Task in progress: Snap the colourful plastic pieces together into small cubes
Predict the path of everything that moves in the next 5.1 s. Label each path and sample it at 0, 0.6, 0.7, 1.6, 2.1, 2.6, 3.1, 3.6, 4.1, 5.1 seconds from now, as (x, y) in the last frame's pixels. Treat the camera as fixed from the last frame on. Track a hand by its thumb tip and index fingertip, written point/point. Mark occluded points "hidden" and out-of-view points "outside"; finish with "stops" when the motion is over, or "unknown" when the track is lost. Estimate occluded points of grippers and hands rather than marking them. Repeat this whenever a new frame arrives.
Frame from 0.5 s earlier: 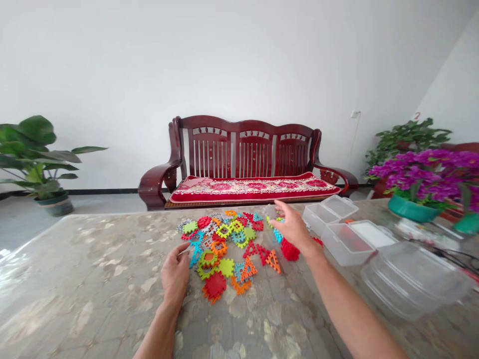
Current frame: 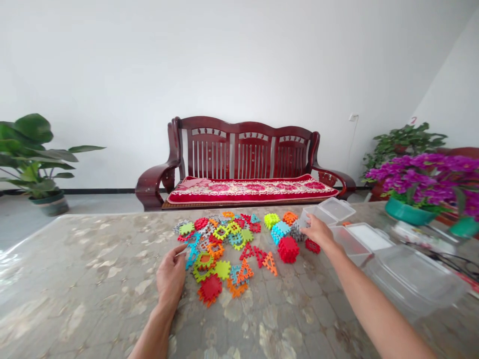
grey square piece: hidden hidden hidden (207, 246) (218, 243) (220, 254) (239, 244) (240, 241) (283, 213) (297, 228)
right hand: (301, 229)/(306, 215) (263, 231)/(257, 225) (244, 242)/(236, 235) (215, 244)/(205, 240) (225, 244)/(213, 241) (224, 248)/(215, 252) (248, 245)/(242, 239) (242, 251)/(244, 238) (282, 221)/(290, 204) (302, 222)/(306, 211)

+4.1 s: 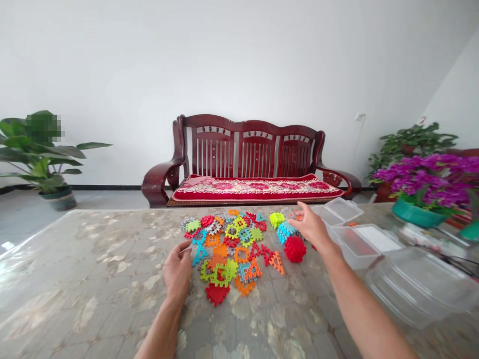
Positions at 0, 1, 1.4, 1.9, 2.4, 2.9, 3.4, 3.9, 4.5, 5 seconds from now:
grey square piece: (290, 212) (304, 227) stops
right hand: (289, 220)/(297, 203) (309, 221)/(313, 210) (302, 231)/(315, 214) (299, 230)/(318, 216) (297, 232)/(319, 219) (299, 225)/(317, 213) (300, 224)/(315, 215) (287, 222)/(285, 212) (240, 255)/(237, 254) (233, 255)/(236, 253)

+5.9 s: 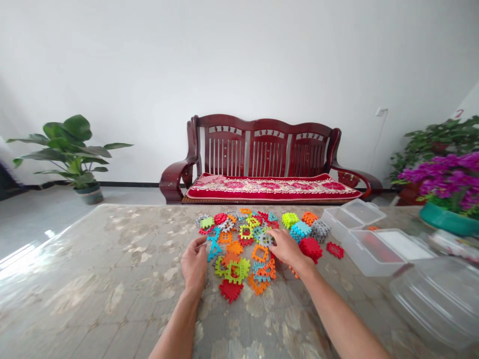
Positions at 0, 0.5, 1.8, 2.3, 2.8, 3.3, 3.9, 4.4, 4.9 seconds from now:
grey square piece: (264, 237) (269, 232) (319, 226) stops
right hand: (274, 246)/(265, 234) (274, 238)/(272, 226) (270, 238)/(265, 229) (259, 254)/(253, 245) (263, 254)/(254, 241) (263, 253)/(263, 245) (270, 248)/(264, 237) (265, 259)/(250, 251) (264, 256)/(253, 242)

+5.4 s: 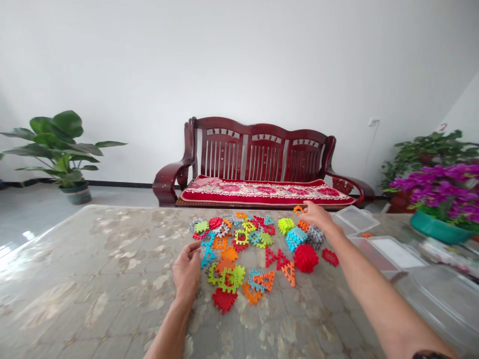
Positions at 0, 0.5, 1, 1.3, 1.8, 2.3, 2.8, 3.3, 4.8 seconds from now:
orange square frame piece: (300, 209) (305, 219) (306, 221) (306, 221) (306, 221) (306, 221) (306, 221) (306, 221) hidden
orange perforated square piece: (251, 293) (251, 293) (251, 293) (251, 293) (251, 293) (247, 271) (262, 253) (262, 251) (306, 220)
blue perforated square piece: (256, 279) (256, 279) (256, 279) (257, 279) (253, 256) stops
right hand: (300, 216)/(303, 203) (309, 222)/(311, 212) (284, 248)/(275, 234) (272, 306)/(255, 273) (267, 258)/(260, 250) (252, 275)/(245, 270) (265, 253)/(265, 240) (266, 257)/(264, 240) (270, 237)/(263, 231)

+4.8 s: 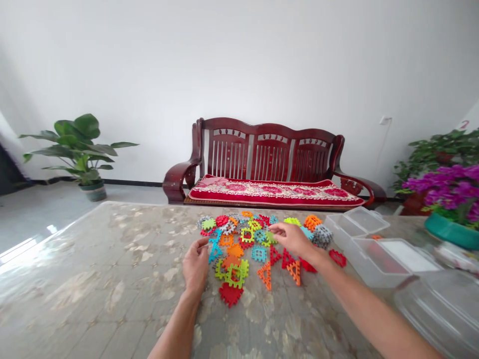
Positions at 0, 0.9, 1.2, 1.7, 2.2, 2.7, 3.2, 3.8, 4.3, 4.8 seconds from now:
solid orange square piece: (235, 251) (230, 246) (231, 246) (231, 242) (260, 241) (263, 241) (290, 213) (313, 219) stops
right hand: (276, 236)/(269, 230) (238, 248)/(231, 246) (237, 251)/(231, 243) (237, 249)/(231, 249) (268, 237)/(262, 232) (264, 246)/(266, 229) (289, 220)/(294, 204) (316, 218)/(318, 207) (254, 241)/(247, 239) (231, 240)/(230, 242)

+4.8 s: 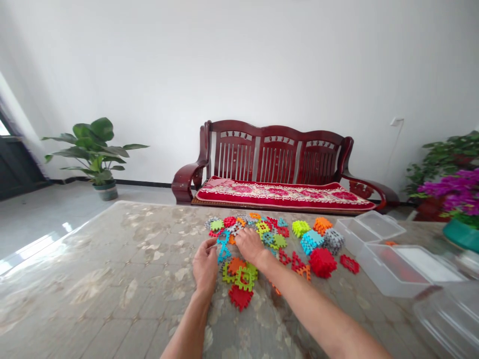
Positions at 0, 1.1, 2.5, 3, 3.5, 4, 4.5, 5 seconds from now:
orange perforated square piece: (233, 238) (236, 240) (297, 220) (326, 218) stops
lime green square frame piece: (245, 278) (245, 278) (245, 278) (245, 278) (245, 278) (245, 278) (248, 272) (273, 249)
right hand: (239, 241)/(238, 244) (240, 244)/(235, 241) (296, 227)/(299, 209) (328, 222)/(328, 211) (289, 242)/(282, 230) (272, 266)/(267, 251) (249, 282)/(246, 266) (277, 260)/(277, 249)

